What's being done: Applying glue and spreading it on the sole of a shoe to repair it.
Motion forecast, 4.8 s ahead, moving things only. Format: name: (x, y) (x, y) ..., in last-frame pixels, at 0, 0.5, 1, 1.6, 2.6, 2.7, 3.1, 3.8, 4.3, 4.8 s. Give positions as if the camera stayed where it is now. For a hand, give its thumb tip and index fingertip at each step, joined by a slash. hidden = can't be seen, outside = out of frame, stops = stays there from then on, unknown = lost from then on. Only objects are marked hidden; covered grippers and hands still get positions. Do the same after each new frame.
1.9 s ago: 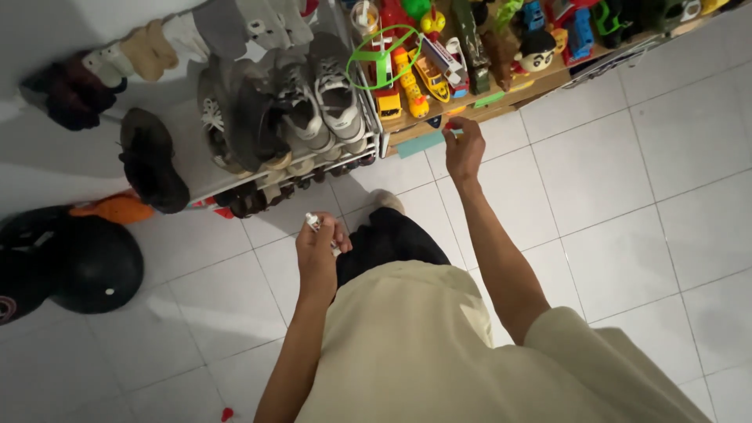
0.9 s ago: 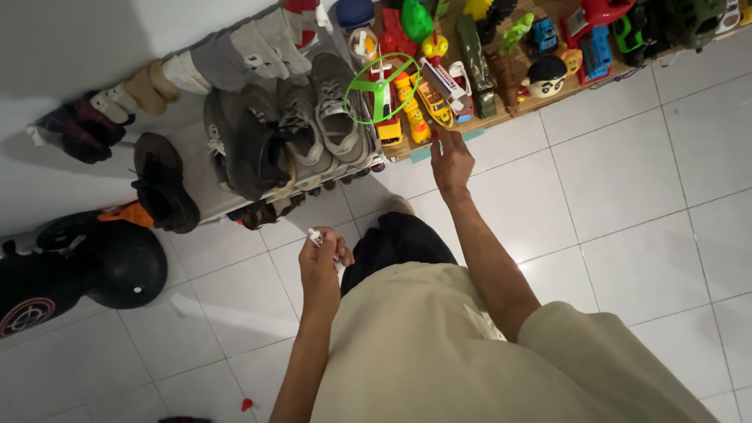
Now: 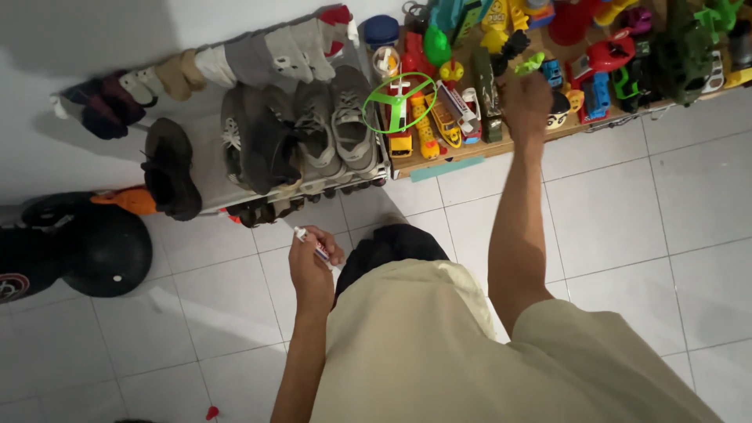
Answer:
white glue tube: (316, 248) (325, 234) (356, 218) (402, 205) (384, 205) (384, 207) (381, 208) (390, 200) (327, 220) (301, 246)
yellow plastic glue spatula: hidden hidden hidden (462, 246) (442, 220) (454, 208) (449, 218) (468, 225) (494, 235) (373, 252)
left hand: (314, 235)/(323, 238) (309, 224)/(329, 226) (342, 207)/(360, 207) (403, 207)/(405, 192) (383, 211)/(387, 206) (385, 214)/(391, 205) (384, 215)/(388, 200) (389, 199)/(399, 186) (318, 234)/(342, 208) (299, 263)/(314, 241)
right hand: (505, 85)/(507, 88) (503, 178)/(502, 173) (507, 189)/(501, 184) (450, 212)/(436, 210) (435, 217)/(427, 208) (435, 212)/(426, 205) (464, 188)/(437, 202) (466, 202)/(457, 210) (537, 236)/(503, 229) (375, 254)/(365, 246)

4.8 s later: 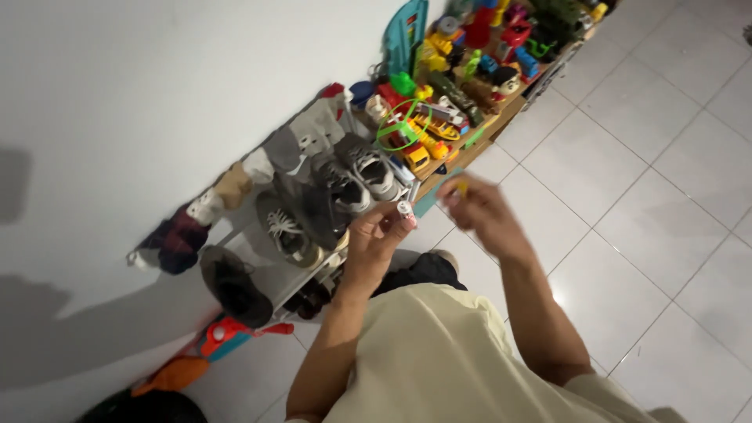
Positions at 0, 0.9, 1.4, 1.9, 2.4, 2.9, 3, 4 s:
white glue tube: (407, 214) (383, 249) (397, 233) (391, 241) (462, 225) (524, 204) (526, 203) (520, 195)
yellow plastic glue spatula: (458, 190) (400, 249) (415, 237) (409, 239) (484, 221) (540, 203) (542, 202) (534, 194)
black sneaker with gray sole: (313, 211) (313, 211) (315, 221) (339, 240) (400, 220) (461, 203) (464, 205) (459, 201)
left hand: (413, 225)/(412, 209) (306, 239)/(313, 244) (314, 220)/(313, 228) (334, 249)/(331, 242) (400, 244)/(378, 214) (440, 214)/(404, 142) (440, 211)/(407, 143) (428, 211)/(400, 141)
right hand: (460, 190)/(450, 192) (382, 257)/(379, 258) (396, 243)/(394, 245) (394, 247)/(388, 242) (462, 232)/(453, 232) (534, 215)/(518, 218) (539, 210)/(521, 212) (532, 204)/(516, 210)

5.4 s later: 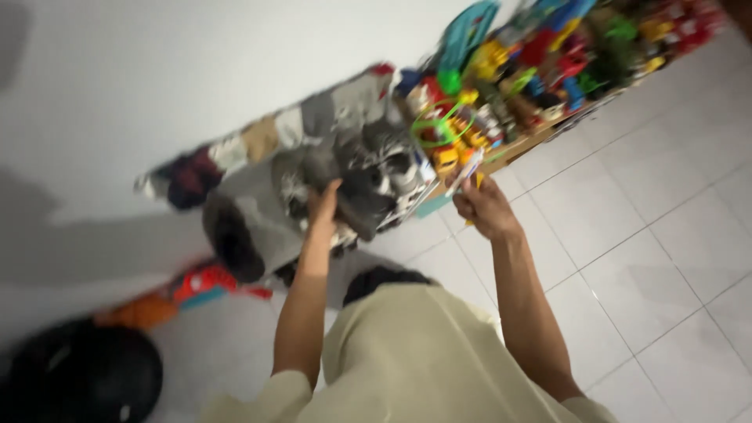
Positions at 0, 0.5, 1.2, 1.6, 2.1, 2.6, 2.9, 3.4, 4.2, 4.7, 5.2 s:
white glue tube: (465, 172) (527, 183) (580, 188) (595, 186) (630, 188) (664, 236) (701, 261) (711, 277) (699, 279) (690, 271) (683, 268)
yellow plastic glue spatula: (477, 186) (536, 204) (600, 210) (627, 212) (667, 219) outside outside outside outside outside outside
black sneaker with gray sole: (350, 194) (334, 175) (366, 189) stops
left hand: (340, 180)/(328, 178) (333, 159)/(301, 166) (448, 156)/(453, 153) (612, 165)/(616, 173) (635, 191)/(631, 193) (678, 243)/(678, 233) (711, 279)/(711, 250) (701, 289)/(713, 262) (690, 292)/(694, 265) (678, 281)/(687, 256) (677, 276)/(676, 254)
right hand: (460, 184)/(450, 182) (520, 189)/(510, 183) (587, 198)/(563, 194) (615, 199)/(590, 198) (676, 213)/(658, 188) outside outside outside outside outside outside

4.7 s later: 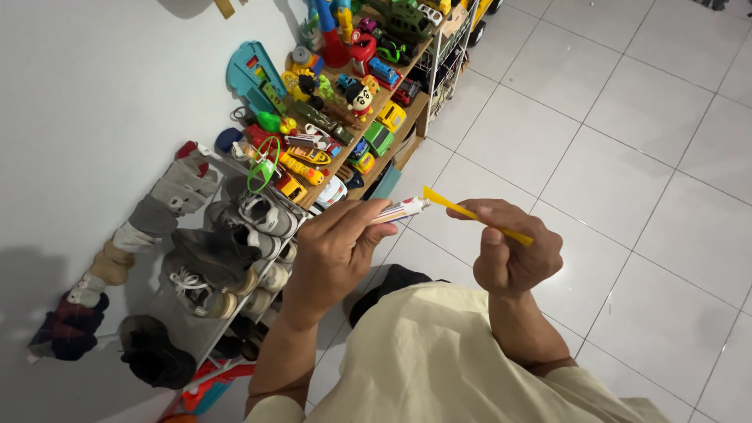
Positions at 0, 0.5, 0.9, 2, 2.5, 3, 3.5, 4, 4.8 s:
white glue tube: (398, 210) (393, 210) (375, 165) (411, 200) (418, 204) (400, 203) (414, 228) (408, 225) (383, 220)
yellow plastic glue spatula: (476, 216) (473, 214) (478, 181) (450, 218) (448, 221) (492, 187) (514, 171) (489, 183) (453, 207)
left hand: (395, 224)/(386, 199) (390, 220)/(379, 201) (373, 178)/(386, 166) (406, 209)/(400, 202) (409, 213)/(404, 206) (390, 219)/(397, 201) (396, 243)/(417, 226) (395, 244)/(419, 245) (367, 235)/(377, 236)
right hand: (499, 221)/(487, 209) (493, 217)/(481, 204) (474, 183)/(460, 182) (418, 207)/(418, 203) (421, 214)/(422, 208) (490, 179)/(466, 188) (530, 170)/(504, 175) (508, 179)/(494, 174) (467, 205)/(464, 199)

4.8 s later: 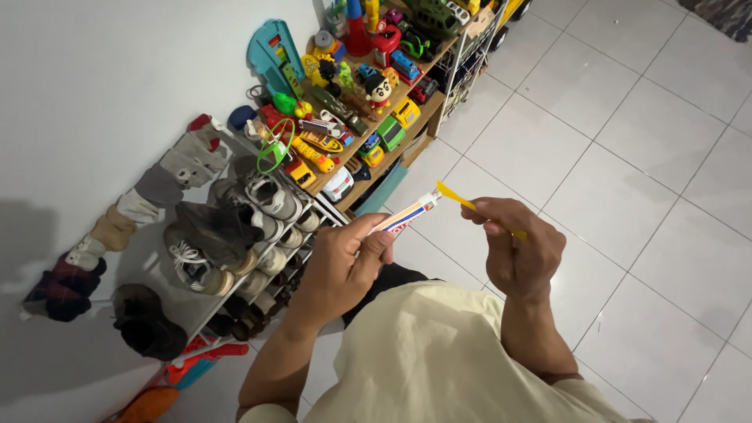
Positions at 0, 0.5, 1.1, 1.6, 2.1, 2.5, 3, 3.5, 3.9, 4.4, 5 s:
right hand: (495, 210)/(491, 203) (491, 210)/(485, 206) (487, 210)/(486, 211) (485, 211)/(486, 211) (486, 210)/(482, 210) (486, 210)/(481, 205) (490, 206)/(481, 197) (481, 205)/(477, 197) (477, 206)/(474, 197) (492, 202)/(482, 196) (500, 204)/(482, 201)

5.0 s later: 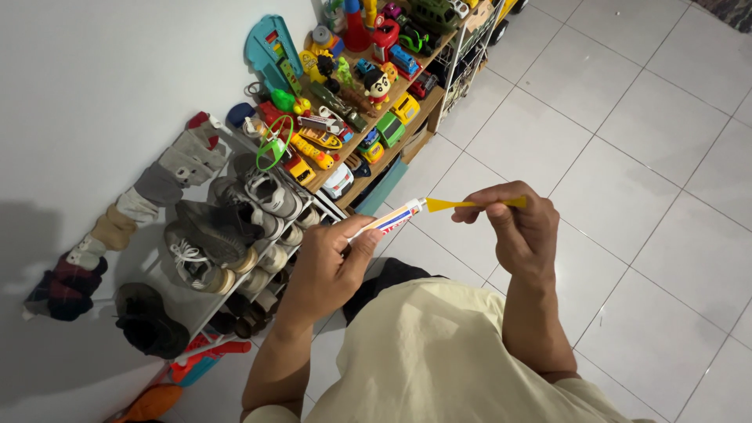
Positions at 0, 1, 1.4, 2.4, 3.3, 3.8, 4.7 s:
white glue tube: (391, 220) (394, 224) (400, 227) (398, 229) (316, 197) (303, 164) (304, 149)
yellow plastic glue spatula: (476, 203) (489, 188) (487, 193) (477, 197) (481, 196) (487, 194) (501, 181)
left hand: (378, 229)/(380, 232) (385, 232)/(401, 235) (389, 234)/(403, 241) (390, 235)/(407, 240) (346, 195)/(352, 196) (332, 163)/(341, 166) (329, 129)/(339, 139)
right hand: (494, 201)/(477, 199) (520, 174)/(500, 182) (521, 177)/(499, 186) (508, 180)/(486, 189) (505, 179)/(489, 191) (509, 179)/(492, 191) (522, 163)/(508, 175)

